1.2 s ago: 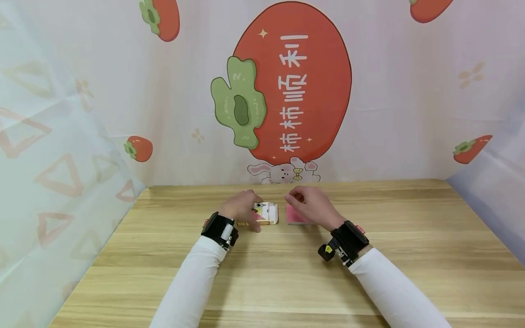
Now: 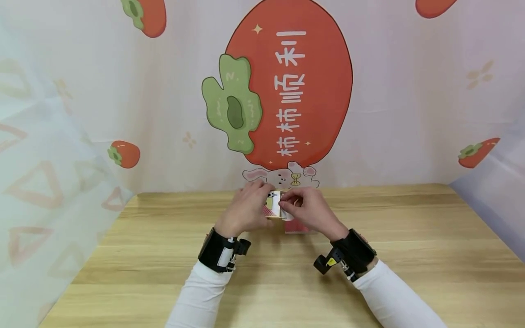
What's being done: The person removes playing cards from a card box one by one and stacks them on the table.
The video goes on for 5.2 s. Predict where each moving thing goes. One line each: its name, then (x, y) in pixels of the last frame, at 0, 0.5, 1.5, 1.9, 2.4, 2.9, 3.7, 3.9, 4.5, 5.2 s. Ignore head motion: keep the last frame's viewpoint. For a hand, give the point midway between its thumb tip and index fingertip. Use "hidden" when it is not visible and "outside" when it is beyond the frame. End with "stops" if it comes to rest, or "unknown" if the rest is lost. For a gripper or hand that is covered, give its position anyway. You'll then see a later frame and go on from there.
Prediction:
playing card box: (272, 204) (276, 205) (273, 206) (266, 202) (270, 203) (270, 204) (260, 201) (256, 200) (252, 198) (252, 198)
pink-backed playing card: hidden hidden (285, 206) (283, 203) (287, 204) (288, 205) (295, 201) (299, 200) (299, 214) (298, 218)
left hand: (270, 209) (276, 208) (271, 210) (266, 206) (267, 205) (268, 206) (258, 203) (252, 202) (246, 200) (247, 200)
right hand: (276, 206) (282, 208) (284, 204) (289, 199) (279, 207) (281, 212) (294, 208) (298, 207) (298, 219) (298, 224)

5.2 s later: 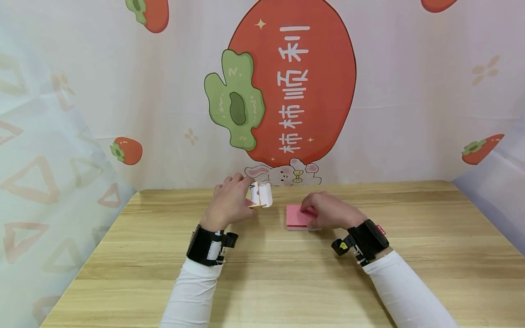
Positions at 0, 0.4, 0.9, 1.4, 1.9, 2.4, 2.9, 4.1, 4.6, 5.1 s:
playing card box: (255, 195) (255, 195) (255, 196) (256, 196) (261, 198) (268, 201) (271, 203) (271, 204) (268, 203) (266, 203)
left hand: (250, 197) (250, 198) (250, 198) (251, 199) (255, 200) (266, 204) (271, 206) (272, 206) (269, 206) (266, 206)
right hand: (300, 221) (300, 223) (300, 224) (300, 225) (289, 205) (277, 206) (278, 209) (284, 205) (287, 204) (291, 198)

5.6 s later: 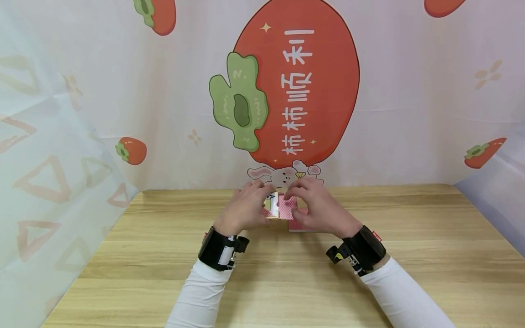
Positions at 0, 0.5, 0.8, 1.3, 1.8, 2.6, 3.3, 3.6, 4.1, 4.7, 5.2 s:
pink-backed playing card: (287, 207) (287, 210) (288, 211) (291, 212) (292, 211) (304, 205) (304, 213) (303, 216) stops
left hand: (269, 209) (270, 212) (269, 212) (271, 214) (268, 213) (257, 208) stops
right hand: (286, 207) (283, 220) (285, 222) (285, 224) (287, 224) (302, 213) (303, 220) (302, 223) stops

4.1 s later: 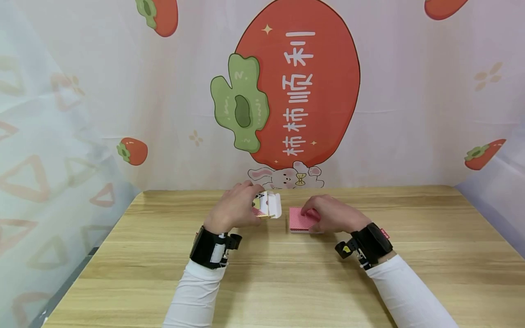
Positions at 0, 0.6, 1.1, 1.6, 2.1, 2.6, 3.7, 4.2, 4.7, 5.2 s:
right hand: (302, 225) (302, 226) (301, 226) (301, 226) (301, 227) (301, 227) (300, 227) (299, 224) (300, 222) (289, 204)

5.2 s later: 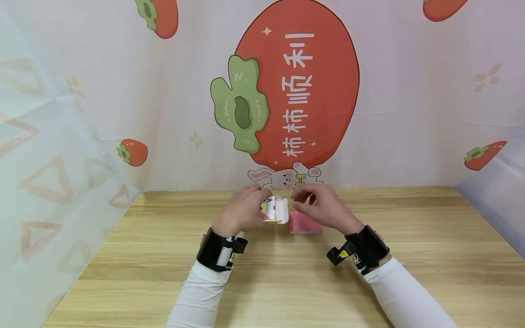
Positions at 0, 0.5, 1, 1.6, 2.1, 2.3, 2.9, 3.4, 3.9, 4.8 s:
right hand: (289, 205) (278, 213) (278, 214) (278, 215) (279, 214) (280, 214) (285, 207) (289, 207) (283, 209) (278, 217)

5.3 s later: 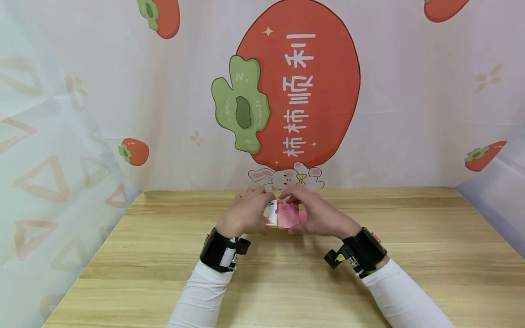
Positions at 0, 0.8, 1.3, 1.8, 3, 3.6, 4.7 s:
pink-backed playing card: (288, 215) (289, 214) (290, 214) (290, 215) (298, 207) (305, 212) (304, 219)
left hand: (268, 217) (267, 217) (267, 216) (267, 217) (261, 214) stops
right hand: (281, 216) (283, 217) (284, 222) (283, 224) (296, 217) (304, 220) (303, 227)

